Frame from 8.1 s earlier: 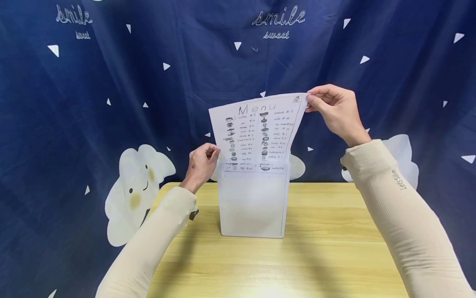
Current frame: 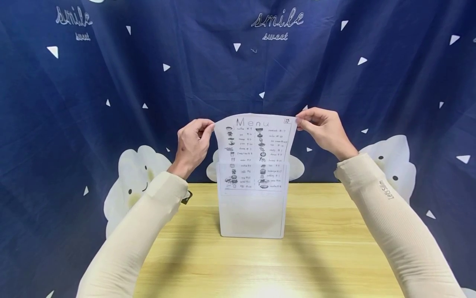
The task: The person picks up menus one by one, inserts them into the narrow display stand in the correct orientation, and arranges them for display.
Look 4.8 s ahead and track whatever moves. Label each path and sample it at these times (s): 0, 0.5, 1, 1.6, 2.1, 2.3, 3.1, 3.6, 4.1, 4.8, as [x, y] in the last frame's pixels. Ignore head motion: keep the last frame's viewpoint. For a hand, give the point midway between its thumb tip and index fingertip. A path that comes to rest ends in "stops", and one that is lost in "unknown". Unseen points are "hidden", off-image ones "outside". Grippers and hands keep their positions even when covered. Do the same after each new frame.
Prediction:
right hand: [296, 120] [297, 122] [296, 123] [296, 125] [297, 125] [296, 126] [295, 126] [294, 128] stops

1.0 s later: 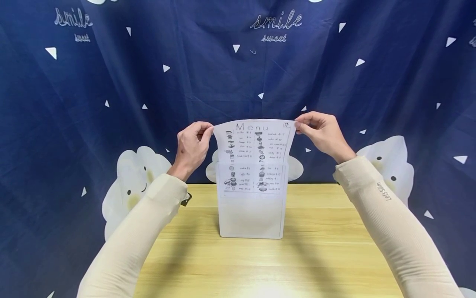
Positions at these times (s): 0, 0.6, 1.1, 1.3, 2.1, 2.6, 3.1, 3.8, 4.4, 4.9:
white paper menu sheet: [252, 158] [252, 160] [252, 161] [252, 160] [252, 162] [252, 162] [252, 163] [252, 164] [252, 167] [252, 168]
right hand: [295, 124] [295, 126] [295, 127] [295, 127] [294, 127] [293, 129] [293, 130] [292, 131] [291, 133] [290, 135]

